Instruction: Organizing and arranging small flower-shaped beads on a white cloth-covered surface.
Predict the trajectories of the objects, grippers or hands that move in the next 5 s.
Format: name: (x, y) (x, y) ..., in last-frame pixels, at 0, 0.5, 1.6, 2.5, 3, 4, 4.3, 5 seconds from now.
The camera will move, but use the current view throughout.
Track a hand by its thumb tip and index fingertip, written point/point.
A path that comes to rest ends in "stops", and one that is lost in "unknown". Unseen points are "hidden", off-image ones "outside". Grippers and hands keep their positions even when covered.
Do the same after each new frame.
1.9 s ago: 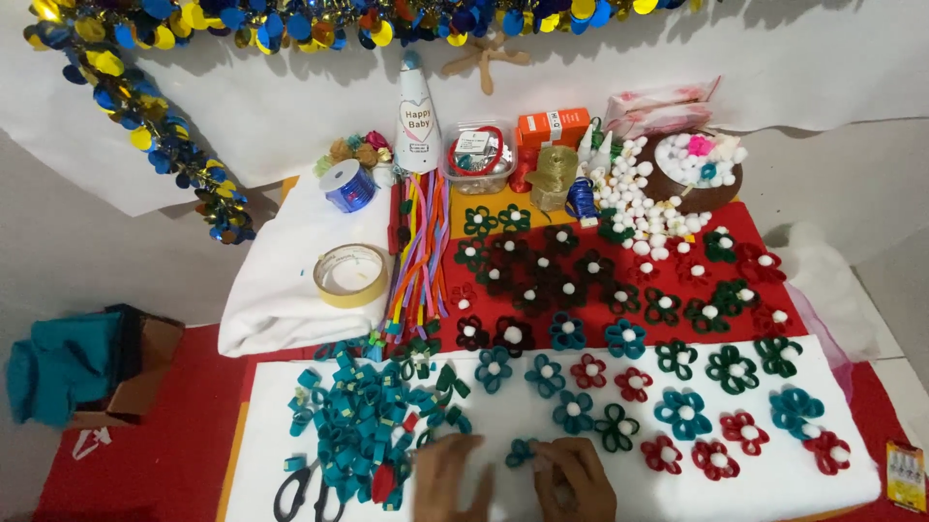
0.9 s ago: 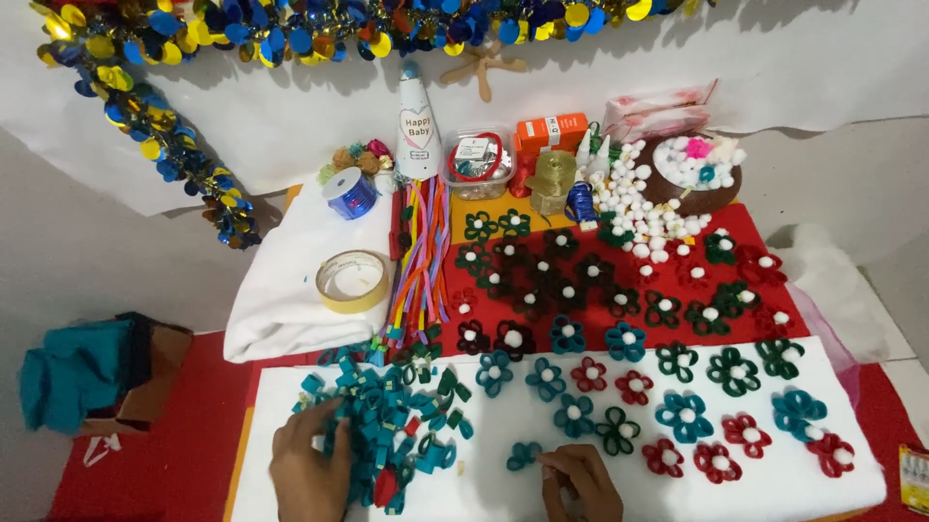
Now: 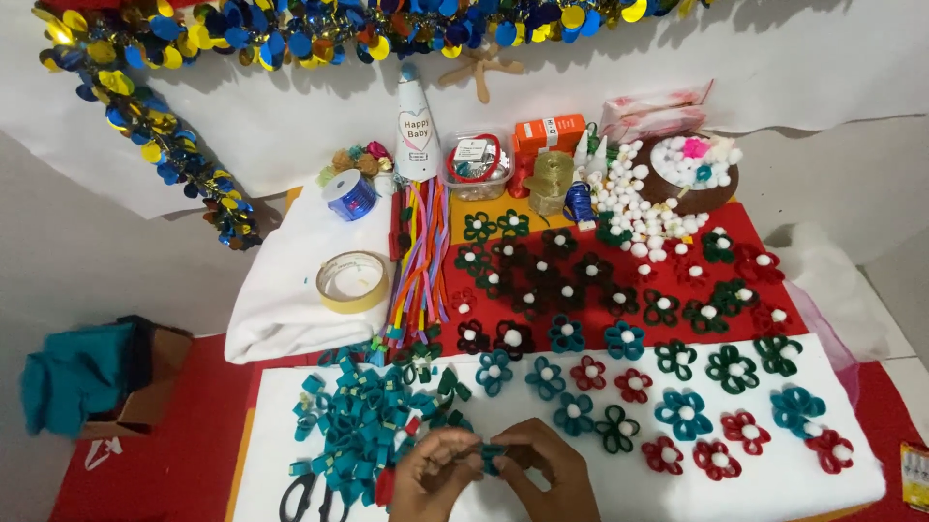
teal felt flower: (491, 455) (524, 451) stops
teal felt petal loop: (475, 454) (503, 479) (512, 488) (531, 502) (538, 478) stops
teal felt petal loop: hidden hidden hidden hidden hidden hidden (364, 414) (508, 485)
left hand: (481, 460)/(479, 439) (500, 479)/(501, 458) (509, 492)/(500, 477) (518, 502)/(525, 478) (488, 474)/(488, 459) (344, 396)/(329, 388) (361, 420)/(361, 410) (517, 492)/(509, 477)
right hand: (496, 451)/(488, 440) (541, 456)/(539, 441) (535, 495)/(531, 470) (536, 514)/(535, 517) (541, 493)/(539, 489) (566, 492)/(562, 487) (562, 494)/(561, 500) (558, 496)/(550, 484)

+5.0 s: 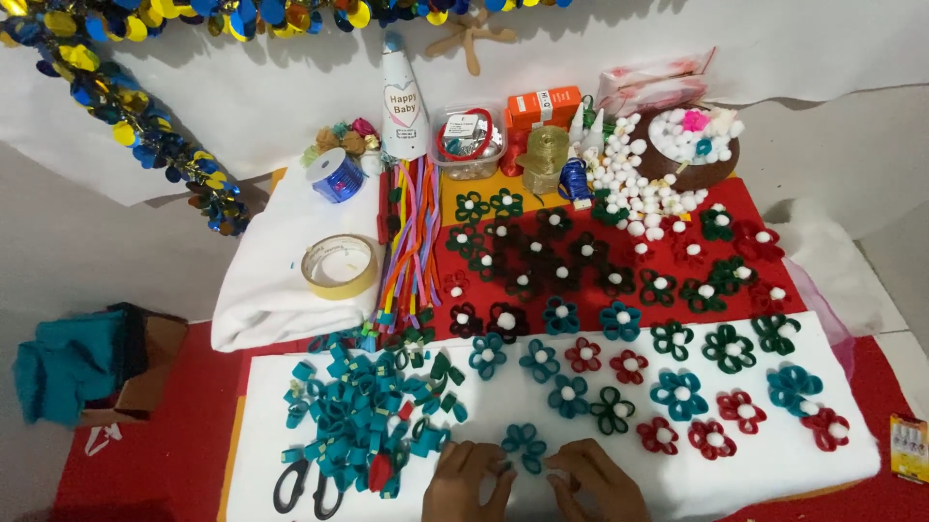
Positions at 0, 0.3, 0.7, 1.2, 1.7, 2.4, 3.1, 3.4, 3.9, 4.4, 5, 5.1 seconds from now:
white pom-pom: hidden hidden hidden hidden hidden hidden hidden hidden (554, 422) (526, 454) stops
left hand: (511, 474)/(503, 460) (499, 479)/(505, 475) (513, 467)/(513, 469) (510, 492)/(502, 461) (511, 474)/(514, 420) (521, 459)/(488, 419) (486, 424)/(494, 450) (494, 429)/(489, 436) (524, 470)/(480, 412) (531, 475)/(486, 413) (523, 473)/(486, 418) (522, 473)/(484, 419)
right hand: (552, 478)/(543, 466) (545, 485)/(533, 459) (536, 470)/(532, 468) (554, 476)/(548, 435) (540, 468)/(533, 425) (668, 305)/(656, 288) (688, 153)/(686, 150) (689, 111)/(693, 113) (563, 433)/(552, 424) (516, 455)/(519, 451) (681, 442)/(675, 402) (738, 439)/(734, 396)

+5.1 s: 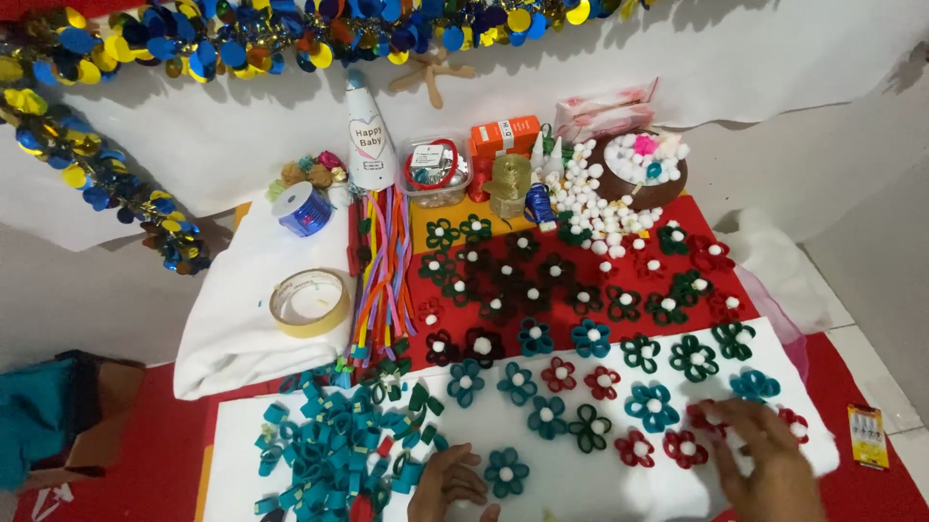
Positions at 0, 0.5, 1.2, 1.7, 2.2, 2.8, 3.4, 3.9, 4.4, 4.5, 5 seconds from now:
white pom-pom: (766, 410) (766, 410) (766, 410) (766, 410) (756, 407) (754, 403) (740, 395) (749, 396) (753, 404) stops
right hand: (709, 442)/(702, 401) (703, 447)/(685, 393) (760, 435)/(763, 397) (765, 414)/(767, 395) (763, 410)/(771, 382) (757, 401)/(758, 387) (773, 398)/(761, 376) (756, 415)/(762, 393) (770, 407)/(768, 388) (765, 403)/(765, 388) (770, 427)/(781, 402)

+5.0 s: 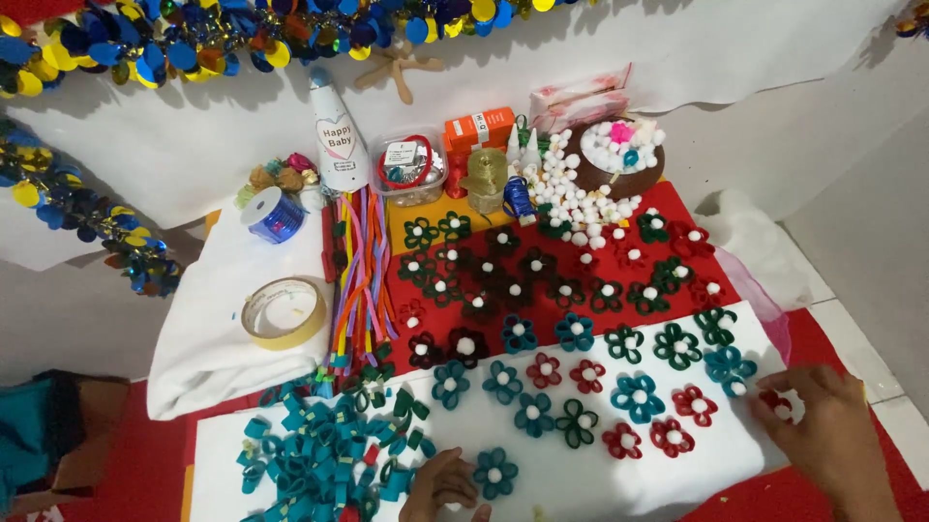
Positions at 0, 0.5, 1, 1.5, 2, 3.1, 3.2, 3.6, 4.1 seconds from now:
white pom-pom: (737, 387) (739, 380) (737, 379) (740, 378) hidden (735, 369) stops
right hand: (753, 409)/(763, 383) (736, 395)/(753, 380) (741, 392)/(738, 365) (740, 388)/(743, 367) (737, 387)/(740, 367) (754, 392)/(746, 358) (753, 396)/(750, 362) (744, 397)/(745, 365) (770, 436)/(770, 380)

